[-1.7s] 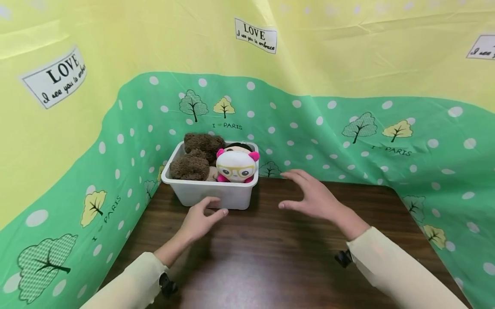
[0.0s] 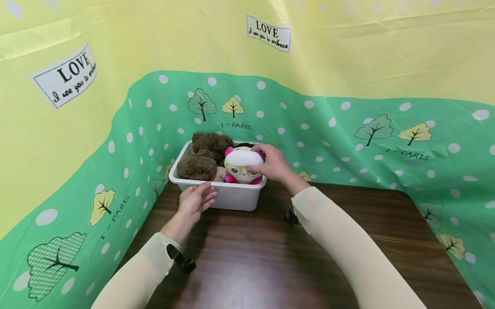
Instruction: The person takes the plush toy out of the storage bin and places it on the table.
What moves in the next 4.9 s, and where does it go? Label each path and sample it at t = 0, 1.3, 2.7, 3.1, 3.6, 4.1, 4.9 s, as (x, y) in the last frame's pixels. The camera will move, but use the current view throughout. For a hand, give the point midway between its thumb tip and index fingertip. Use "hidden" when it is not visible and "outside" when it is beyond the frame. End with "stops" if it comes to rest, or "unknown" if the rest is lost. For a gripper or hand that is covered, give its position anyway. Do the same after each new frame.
pink and white panda plush with glasses: (244, 167) (290, 140) (287, 171) (288, 173) (285, 178) (282, 177) (268, 170)
right hand: (256, 160) (312, 127) (309, 159) (313, 158) (310, 163) (310, 160) (301, 148)

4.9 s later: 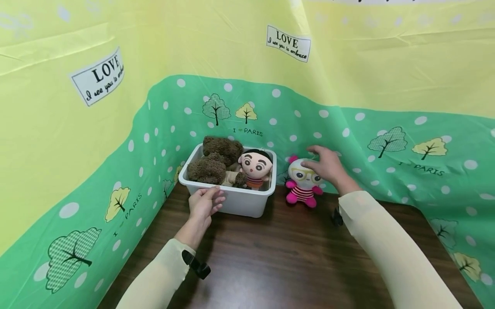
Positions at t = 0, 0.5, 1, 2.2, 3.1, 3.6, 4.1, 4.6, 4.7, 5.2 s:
black-haired boy doll in striped shirt: (256, 169) (256, 169) (254, 168) (253, 170) (284, 149) (335, 167) (359, 187) (360, 191) (359, 192) (357, 188)
right hand: (313, 156) (280, 153) (265, 157) (261, 159) (301, 134) (352, 150) (376, 171) (377, 178) stops

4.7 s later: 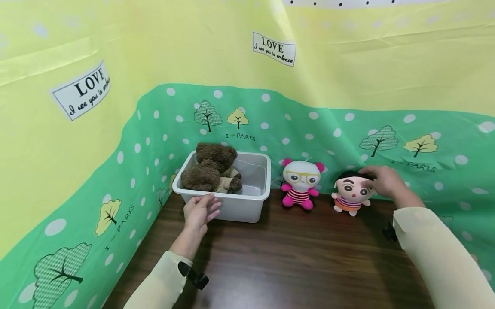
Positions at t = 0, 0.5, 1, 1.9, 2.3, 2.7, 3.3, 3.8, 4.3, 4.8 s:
right hand: (370, 178) (370, 176) (372, 177) (317, 159) (274, 162) (237, 167) (209, 169) (205, 171) (207, 170) (209, 163)

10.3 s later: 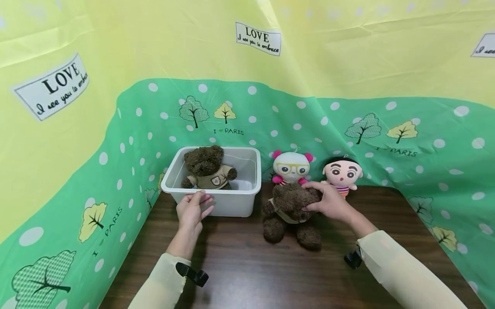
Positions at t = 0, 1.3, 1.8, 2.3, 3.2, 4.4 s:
brown teddy bear in beige shirt: (292, 210) (290, 203) (289, 203) (272, 203) stops
right hand: (311, 198) (309, 178) (309, 175) (286, 161) (222, 151) (211, 158)

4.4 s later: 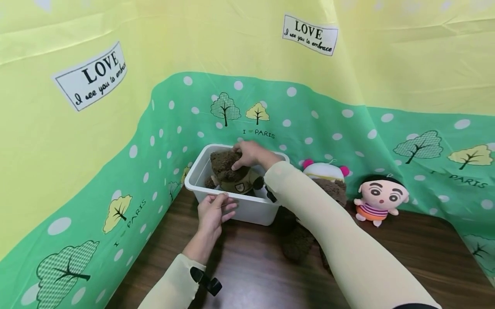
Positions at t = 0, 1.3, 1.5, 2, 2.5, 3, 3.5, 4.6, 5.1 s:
brown teddy bear in beige shirt: (232, 174) (237, 173) (238, 171) (244, 164) (261, 153) (293, 149) (348, 175) (405, 235) (396, 248)
right hand: (238, 159) (247, 155) (250, 152) (260, 140) (285, 123) (330, 111) (397, 133) (453, 203) (436, 220)

